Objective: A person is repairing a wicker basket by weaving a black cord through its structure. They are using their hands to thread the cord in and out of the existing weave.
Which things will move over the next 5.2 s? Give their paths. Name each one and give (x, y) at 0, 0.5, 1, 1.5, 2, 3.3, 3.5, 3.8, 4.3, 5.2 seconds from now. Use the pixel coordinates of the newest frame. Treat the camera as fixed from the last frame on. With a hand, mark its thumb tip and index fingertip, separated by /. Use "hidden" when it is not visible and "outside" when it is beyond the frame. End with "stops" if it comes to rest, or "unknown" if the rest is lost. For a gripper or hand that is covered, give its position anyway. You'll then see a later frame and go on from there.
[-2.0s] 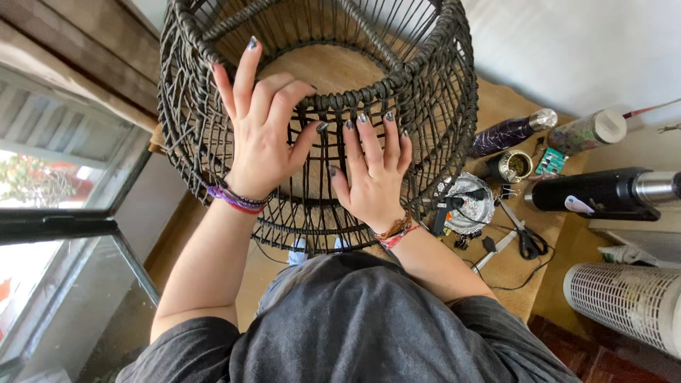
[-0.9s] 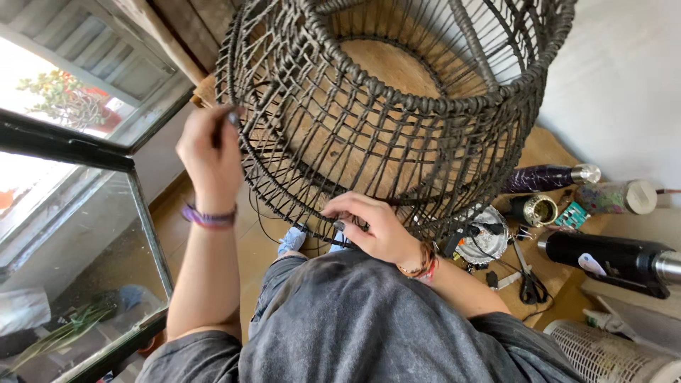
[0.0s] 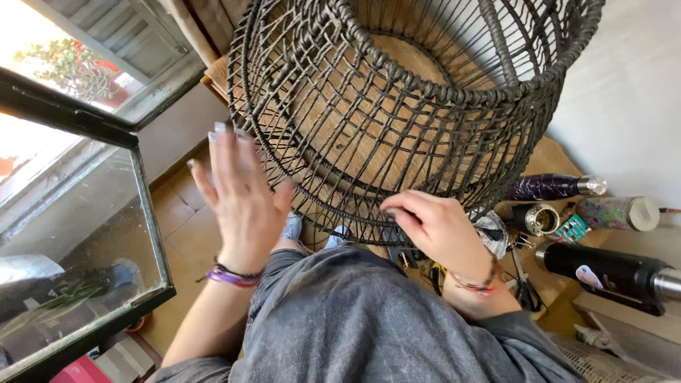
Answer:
black weaving cord: (372, 207) (352, 208) (333, 199) (293, 186) (287, 188) (281, 175) (318, 204) (305, 191) (326, 175) (298, 205)
left hand: (289, 174)/(249, 136) (320, 217)/(335, 183) (310, 182)/(334, 158) (270, 172)/(297, 171) (253, 160)/(275, 164) (156, 97)/(174, 125) (249, 166)/(280, 150) (243, 140)/(252, 140) (274, 134)/(279, 126) (285, 178)/(293, 182)
right hand: (396, 210)/(383, 208) (385, 210)/(377, 210) (353, 203)/(352, 200) (282, 184)/(283, 172) (274, 179)/(274, 171) (371, 223)/(367, 233) (324, 202)/(319, 206) (346, 223)/(343, 220) (354, 190)/(350, 194) (301, 198)/(299, 201)

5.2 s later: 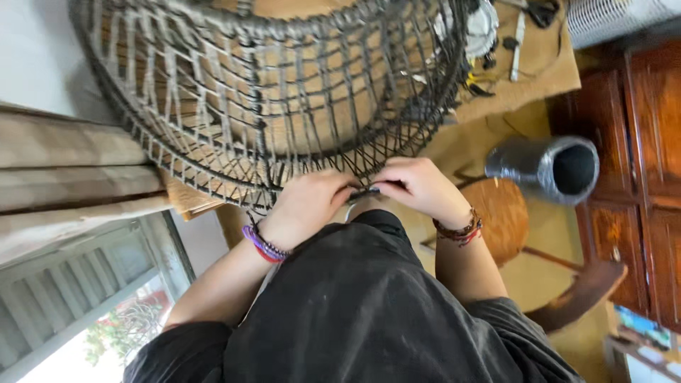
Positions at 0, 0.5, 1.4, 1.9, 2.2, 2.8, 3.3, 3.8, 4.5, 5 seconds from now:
black weaving cord: (364, 189) (400, 175) (427, 211) (395, 203) (394, 190) (402, 190) (389, 194) (334, 202) (308, 197) (306, 192)
left hand: (350, 190)/(355, 184) (388, 176)/(390, 175) (416, 242)/(411, 207) (344, 251)/(353, 224) (420, 286)/(409, 195) (317, 228)/(281, 223) (341, 220)/(335, 208) (251, 229)/(251, 216) (294, 194)/(311, 177) (291, 197)/(309, 181)
right hand: (376, 184)/(376, 187) (409, 170)/(404, 169) (448, 205)/(449, 198) (432, 180)/(430, 179) (441, 205)/(447, 199) (492, 147)/(488, 151) (439, 182)/(431, 179) (416, 179)/(405, 180) (324, 192)/(324, 193) (318, 190)/(317, 189)

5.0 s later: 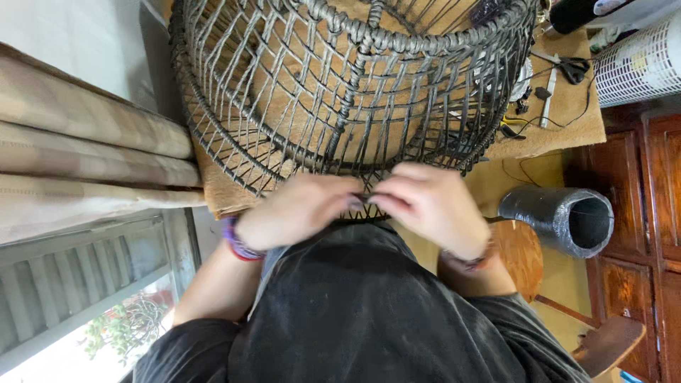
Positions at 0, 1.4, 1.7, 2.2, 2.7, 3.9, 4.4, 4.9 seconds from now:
black weaving cord: (364, 197) (347, 187) (325, 156) (352, 149) (344, 163) (350, 158) (404, 183) (366, 152)
left hand: (352, 199)/(368, 187) (333, 183)/(339, 190) (308, 156)/(308, 157) (302, 143)/(302, 144) (341, 166)/(333, 174) (342, 158)/(336, 158) (406, 186)/(399, 176) (365, 160)/(363, 168)
right hand: (376, 197)/(375, 195) (365, 186)/(357, 184) (360, 160)/(352, 152) (383, 162)/(375, 156) (379, 171)/(368, 147) (371, 158)/(362, 156) (418, 183)/(416, 182) (398, 161)/(375, 145)

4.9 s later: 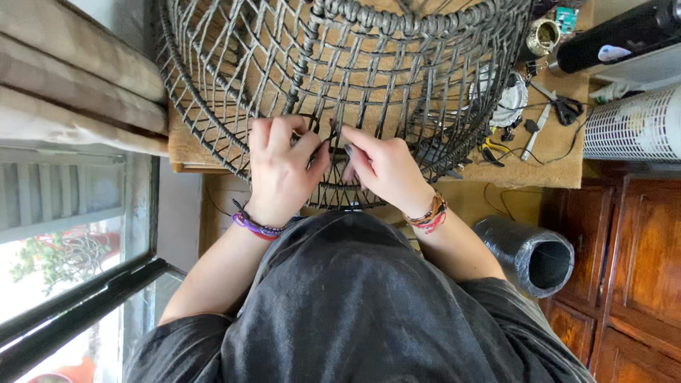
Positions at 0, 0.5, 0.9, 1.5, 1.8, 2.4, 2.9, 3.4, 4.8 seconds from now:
black weaving cord: (325, 133) (369, 143) (346, 150) (350, 144) (386, 148) (372, 144) (422, 157) (387, 145) (446, 131)
left hand: (320, 141)/(316, 148) (343, 147)/(331, 116) (344, 149)/(331, 161) (347, 144)/(333, 149) (352, 152)/(355, 148) (366, 147)/(360, 158) (420, 156)/(411, 154) (387, 150)/(383, 160) (409, 166)/(408, 173)
right hand: (357, 151)/(337, 129) (422, 172)/(413, 167) (367, 165)/(354, 125) (365, 147)/(357, 140) (430, 178)/(426, 176) (396, 151)/(378, 134) (433, 161)/(432, 161) (416, 140)/(390, 128) (500, 148)/(495, 146)

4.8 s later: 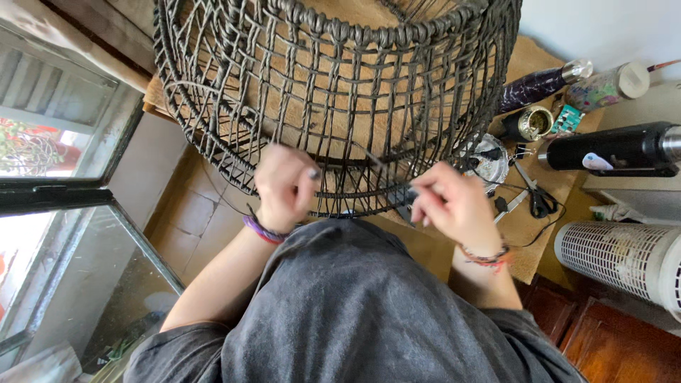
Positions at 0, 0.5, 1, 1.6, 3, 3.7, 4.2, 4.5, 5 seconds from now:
black weaving cord: (367, 155) (381, 180) (379, 183) (403, 178) (409, 161) (382, 180) (375, 172) (384, 175) (391, 179)
left hand: (313, 171)/(318, 182) (419, 223)/(416, 241) (360, 159)/(371, 181) (383, 167)/(396, 186) (403, 172)/(421, 170) (437, 235)/(420, 252) (430, 213)/(427, 236) (388, 177)/(396, 200) (432, 229)/(424, 245)
right hand: (418, 194)/(412, 190) (384, 158)/(362, 178) (408, 189)/(395, 194) (434, 180)/(413, 192) (438, 195)/(430, 184) (404, 187)/(380, 177) (378, 178)/(360, 161) (441, 182)/(424, 183) (413, 178)/(394, 173)

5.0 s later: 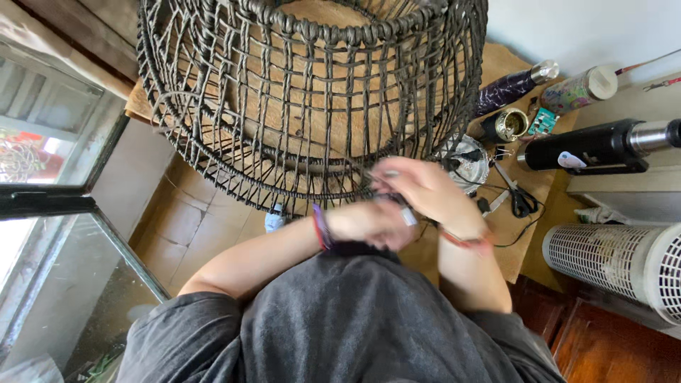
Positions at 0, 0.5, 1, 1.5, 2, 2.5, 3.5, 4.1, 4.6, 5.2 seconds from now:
dark wicker basket: (312, 89) (312, 89) (312, 89) (312, 89) (312, 89) (312, 89) (312, 89) (313, 94) (305, 94) (263, 70)
black weaving cord: (372, 177) (348, 167) (345, 166) (344, 166) (352, 157) (373, 155) (366, 169) (387, 164) (362, 154) (299, 140)
left hand: (413, 226)/(407, 242) (412, 222)/(390, 250) (409, 213)/(403, 236) (406, 220)/(396, 231) (386, 201)/(385, 208) (395, 186)/(407, 183) (372, 165)/(380, 193) (306, 169)/(311, 155) (210, 120)/(202, 101) (207, 95)/(218, 68)
right hand: (392, 174)/(374, 170) (351, 181)/(335, 158) (352, 174)/(334, 150) (350, 178)/(338, 164) (368, 165)/(357, 151) (398, 162)/(389, 151) (382, 177)/(372, 163) (414, 159)/(413, 161) (371, 152)/(377, 144) (225, 112)/(220, 83)

